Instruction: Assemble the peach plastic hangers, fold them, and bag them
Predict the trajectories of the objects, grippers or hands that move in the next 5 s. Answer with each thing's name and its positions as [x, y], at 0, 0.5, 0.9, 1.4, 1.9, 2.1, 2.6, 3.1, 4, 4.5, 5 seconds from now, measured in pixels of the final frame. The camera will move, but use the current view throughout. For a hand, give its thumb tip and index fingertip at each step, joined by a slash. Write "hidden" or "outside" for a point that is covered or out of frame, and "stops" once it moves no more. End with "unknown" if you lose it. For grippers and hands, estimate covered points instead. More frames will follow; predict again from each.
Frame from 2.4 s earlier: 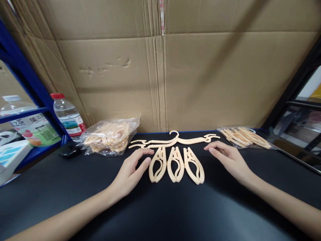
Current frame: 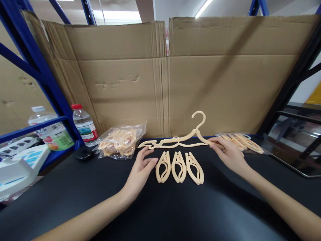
peach folding hanger: [196, 133] [181, 150] [179, 150] [180, 152] [182, 156] [182, 155] [177, 149] [181, 179] [180, 177] [181, 181] [182, 183]
left hand: [155, 157]/[150, 147] [163, 167]/[154, 147] [160, 162]/[161, 156] [159, 163]/[159, 156] [160, 163]/[160, 159] [160, 163]/[160, 160] [157, 160]/[155, 156] [161, 162]/[156, 152] [174, 176]/[174, 165] [177, 179]/[178, 168] [177, 179]/[176, 168]
right hand: [211, 144]/[208, 142] [204, 159]/[199, 156] [206, 158]/[200, 152] [211, 153]/[205, 149] [212, 151]/[205, 148] [212, 152]/[205, 148] [208, 154]/[205, 147] [204, 157]/[204, 148] [192, 187]/[181, 173] [193, 195]/[180, 179] [194, 193]/[180, 182]

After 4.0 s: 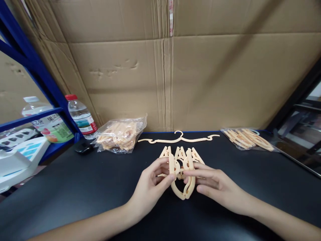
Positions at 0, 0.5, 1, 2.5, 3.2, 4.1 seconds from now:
peach folding hanger: [165, 157] [165, 157] [165, 157] [161, 154] [157, 152] [158, 152]
peach folding hanger: [180, 157] [180, 157] [180, 157] [177, 155] [173, 153] [172, 155]
peach folding hanger: [197, 159] [197, 159] [197, 159] [203, 154] [199, 151] [201, 155]
peach folding hanger: [183, 176] [184, 181] [185, 184] [191, 162] [187, 158] [188, 160]
left hand: [176, 175]/[176, 163] [179, 179]/[180, 166] [179, 178]/[179, 165] [175, 197]/[181, 167] [171, 189]/[177, 163] [157, 168]/[160, 168]
right hand: [197, 188]/[184, 173] [197, 198]/[183, 179] [199, 197]/[183, 182] [193, 188]/[186, 160] [192, 175]/[186, 155] [210, 139]/[204, 137]

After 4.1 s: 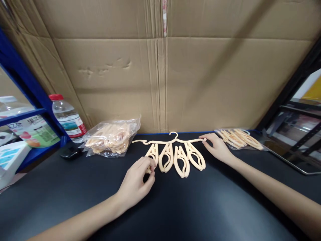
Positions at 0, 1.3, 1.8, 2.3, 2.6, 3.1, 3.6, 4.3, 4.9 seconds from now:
peach folding hanger: [176, 140] [187, 134] [176, 148] [177, 149] [177, 148] [178, 151] [178, 188] [178, 194] [176, 188]
left hand: [151, 173]/[154, 173] [150, 161]/[142, 146] [155, 169]/[157, 157] [154, 167]/[154, 157] [153, 166]/[154, 157] [151, 163]/[148, 150] [167, 176]/[164, 174] [171, 183]/[171, 175] [167, 176]/[163, 173]
right hand: [204, 141]/[199, 139] [213, 148]/[210, 145] [208, 157]/[199, 153] [215, 150]/[209, 147] [215, 152]/[205, 146] [212, 150]/[207, 144] [196, 195]/[187, 178] [198, 226]/[177, 199] [195, 211]/[179, 189]

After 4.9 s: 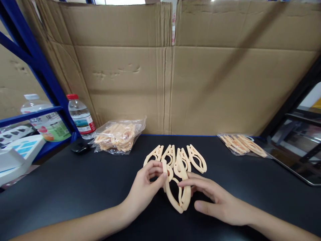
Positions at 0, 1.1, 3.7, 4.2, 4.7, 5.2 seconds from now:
peach folding hanger: [197, 159] [197, 159] [188, 142] stops
peach folding hanger: [178, 185] [213, 158] [202, 144] stops
left hand: [169, 173]/[166, 171] [166, 186]/[174, 167] unknown
right hand: [195, 207]/[180, 186] [210, 154]/[208, 158] [187, 156]/[184, 149] [187, 157]/[184, 150] [188, 155]/[185, 151] [191, 152]/[187, 150]

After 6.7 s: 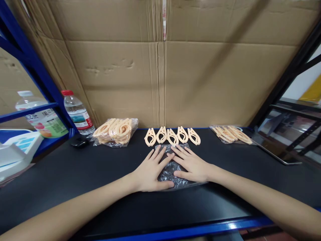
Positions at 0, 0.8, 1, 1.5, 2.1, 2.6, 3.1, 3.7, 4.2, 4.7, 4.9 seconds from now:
peach folding hanger: [183, 135] [183, 135] [183, 135] [183, 135] [183, 135] [183, 135] [183, 135] [183, 135] [183, 135] [188, 137] [197, 141]
peach folding hanger: [194, 137] [193, 136] [196, 138] [211, 151] [199, 196] [185, 185] [186, 162] [185, 160] stops
clear plastic bag: [174, 169] [177, 166] [178, 167] [178, 168] [178, 167] [177, 170] [176, 171] [178, 174] [180, 174] stops
left hand: [172, 186]/[173, 154] [166, 186]/[180, 189] [164, 186]/[180, 188] [167, 188]/[180, 190] [170, 187]/[183, 183] [170, 187]/[185, 178] [170, 187]/[184, 177] [170, 186]/[186, 175] [169, 187]/[184, 175] [169, 189]/[183, 183] [167, 187]/[184, 180]
right hand: [174, 176]/[168, 154] [194, 131]/[186, 128] [201, 134]/[191, 133] [227, 155]/[218, 152] [242, 225]/[218, 214] [197, 206]/[183, 196] [187, 177]/[184, 175] [210, 193]/[200, 193] [191, 156]/[183, 155] [195, 136]/[189, 135] [207, 140]/[202, 141]

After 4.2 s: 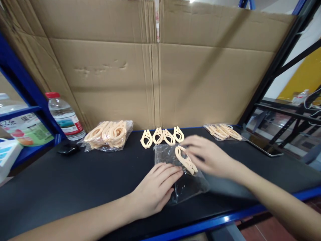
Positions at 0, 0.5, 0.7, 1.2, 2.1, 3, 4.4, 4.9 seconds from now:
peach folding hanger: [179, 135] [184, 137] [192, 140] [207, 198] [168, 162] [166, 156] stops
peach folding hanger: [169, 137] [169, 137] [169, 137] [169, 137] [169, 137] [169, 137] [205, 199] [180, 158]
clear plastic bag: [180, 173] [179, 173] [180, 171] [178, 168] [175, 166] [177, 170] stops
left hand: [169, 187]/[184, 174] [169, 189]/[183, 181] [167, 188]/[184, 178] [164, 186]/[183, 174] [165, 186]/[183, 173] [161, 183]/[175, 186] [158, 189]/[182, 171] [158, 190]/[182, 170]
right hand: [189, 155]/[182, 155] [191, 135]/[185, 135] [202, 139]/[197, 140] [244, 230]/[227, 225] [175, 192]/[168, 182] [181, 139]/[173, 140] [245, 226]/[222, 217] [186, 168]/[181, 167]

